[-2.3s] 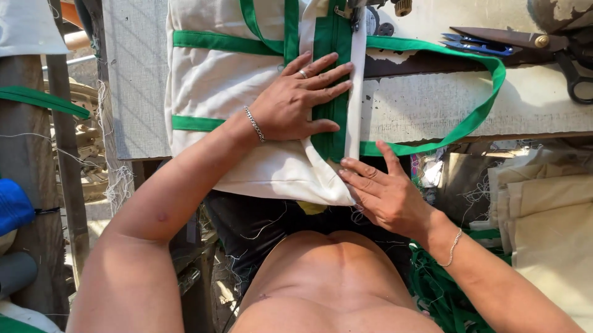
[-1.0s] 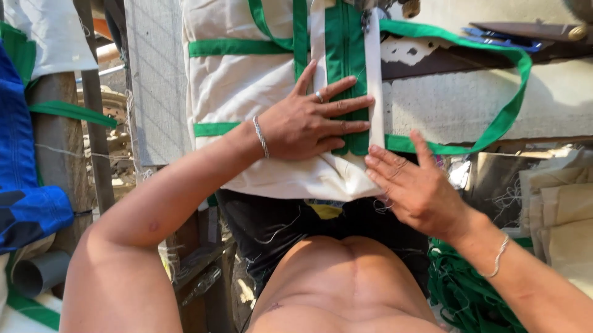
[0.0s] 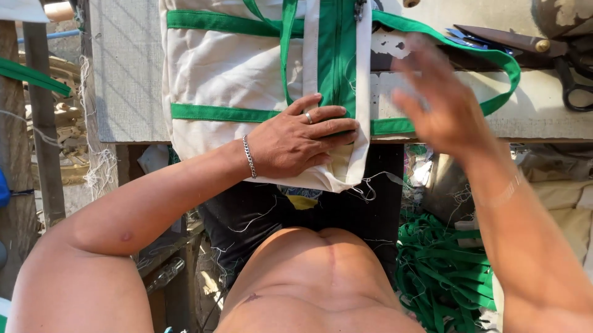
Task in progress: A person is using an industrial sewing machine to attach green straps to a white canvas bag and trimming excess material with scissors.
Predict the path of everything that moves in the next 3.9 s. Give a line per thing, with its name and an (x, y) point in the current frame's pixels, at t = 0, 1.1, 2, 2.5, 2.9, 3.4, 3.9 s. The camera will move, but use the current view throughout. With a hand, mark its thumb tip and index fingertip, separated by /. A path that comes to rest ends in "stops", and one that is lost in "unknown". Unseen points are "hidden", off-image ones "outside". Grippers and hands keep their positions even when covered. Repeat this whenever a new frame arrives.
white canvas bag with green straps: (269, 81) (264, 74) (266, 85) (270, 79) (276, 70) (276, 63) (275, 61)
left hand: (330, 155)/(355, 138) (325, 156)/(351, 137) (328, 159)/(353, 134) (323, 161)/(350, 141) (328, 156)/(354, 137) (324, 150)/(348, 128) (318, 163)/(339, 112)
right hand: (398, 94)/(399, 56) outside (362, 181)/(346, 176) (355, 181)/(342, 173) (363, 179)/(350, 169) (361, 166)/(349, 160) (358, 165)/(346, 159)

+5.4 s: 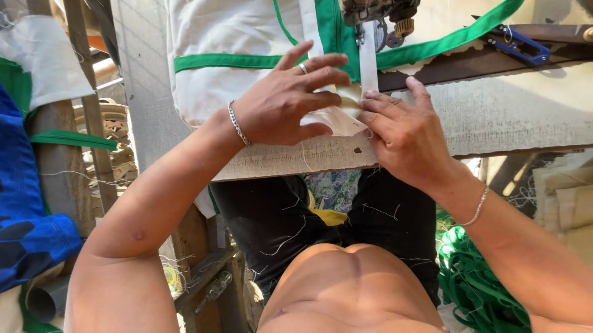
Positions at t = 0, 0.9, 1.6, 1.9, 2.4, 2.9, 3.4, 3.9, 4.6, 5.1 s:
white canvas bag with green straps: (271, 46) (261, 62) (259, 70) (258, 66) (260, 74) (261, 66) (259, 57) (261, 56) (258, 62) (258, 62)
left hand: (329, 131)/(347, 107) (353, 153)/(350, 127) (346, 155)/(348, 122) (345, 152)/(356, 95) (344, 151)/(359, 102) (346, 139)/(357, 92) (346, 123)/(344, 99) (354, 130)/(354, 99) (346, 137)/(348, 97) (350, 131)/(356, 85)
right hand: (365, 125)/(354, 113) (356, 144)/(360, 141) (364, 138)/(362, 142) (359, 140)/(359, 143) (369, 136)/(362, 139) (370, 123)/(360, 127) (373, 106)/(364, 113) (380, 112)/(377, 118) (363, 110)/(363, 113) (366, 114)/(373, 117)

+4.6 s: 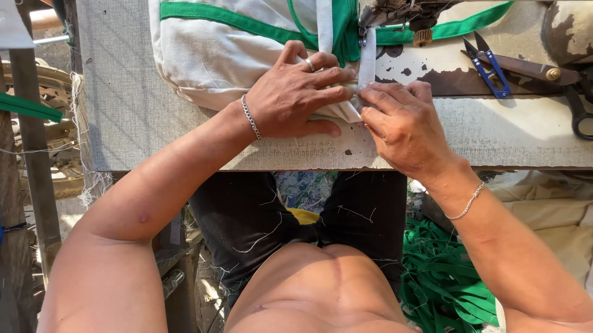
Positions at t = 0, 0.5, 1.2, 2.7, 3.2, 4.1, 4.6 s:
white canvas bag with green straps: (259, 42) (258, 42) (254, 41) (259, 4) (257, 20) (253, 10) (255, 4)
left hand: (340, 134)/(349, 95) (344, 129)/(357, 84) (353, 133)/(354, 47) (343, 94)/(352, 47) (350, 98)/(356, 72) (353, 98)/(353, 50) (353, 79)/(345, 52)
right hand: (362, 110)/(361, 113) (362, 114)/(371, 118) (364, 104)/(369, 110) (372, 82)/(364, 77) (365, 93)/(359, 82) (367, 81)/(366, 72) (362, 77)/(366, 64)

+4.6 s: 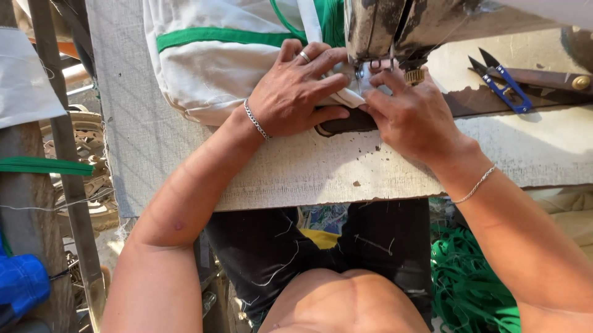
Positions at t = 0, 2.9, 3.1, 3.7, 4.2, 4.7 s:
white canvas bag with green straps: (246, 51) (132, 109) (119, 137) (148, 134) stops
left hand: (351, 109)/(340, 84) (231, 157)/(216, 143) (207, 175)/(201, 178) (243, 189)/(247, 171) (233, 204)/(240, 175) (232, 199)/(229, 187)

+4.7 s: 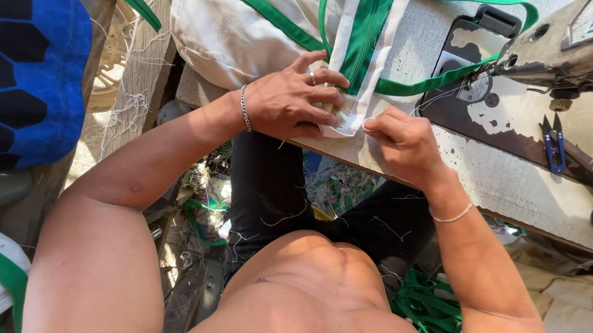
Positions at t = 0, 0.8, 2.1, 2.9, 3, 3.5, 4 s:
white canvas bag with green straps: (292, 32) (291, 30) (292, 66) (280, 71) (278, 70) (278, 63) (283, 47)
blue thread snips: (554, 144) (554, 144) (374, 159) (337, 146) (339, 147) (373, 161) (366, 164)
left hand: (328, 137)/(335, 124) (325, 139)/(332, 124) (324, 131)/(317, 134) (325, 139)/(317, 145) (315, 140)/(310, 150) (303, 128)/(309, 101) (290, 91)/(289, 101)
right hand: (372, 125)/(369, 127) (382, 103)/(384, 108) (364, 155)/(366, 140) (333, 151)/(338, 144) (337, 150)/(341, 145) (371, 150)/(371, 152) (335, 151)/(356, 127)

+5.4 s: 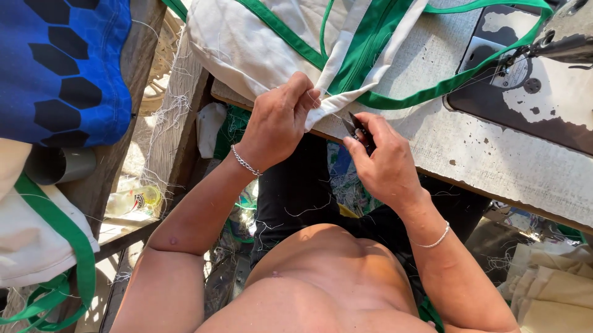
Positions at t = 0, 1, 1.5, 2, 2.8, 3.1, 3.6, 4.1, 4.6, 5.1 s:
white canvas bag with green straps: (304, 42) (307, 28) (354, 31) (350, 32) (332, 41) (334, 41) (350, 39) stops
blue thread snips: (359, 132) (402, 72) (583, 192) (375, 133) (381, 97) (367, 94) (358, 108) (365, 101) (371, 112) (374, 110)
left hand: (317, 93)/(311, 102) (353, 93)/(354, 61) (309, 79)/(328, 48) (345, 76)/(344, 77) (305, 57)/(311, 62) (303, 66)/(312, 69) (335, 85)/(329, 83) (321, 74)/(317, 81) (331, 81)/(319, 83) (319, 69)/(315, 81)
right hand: (347, 136)/(355, 118) (396, 73)/(390, 47) (549, 203)/(577, 180) (369, 135)/(371, 103) (368, 105)/(376, 88) (359, 104)/(366, 87) (356, 116)/(356, 99) (354, 110)/(358, 93) (366, 121)/(370, 105) (366, 120)/(372, 103)

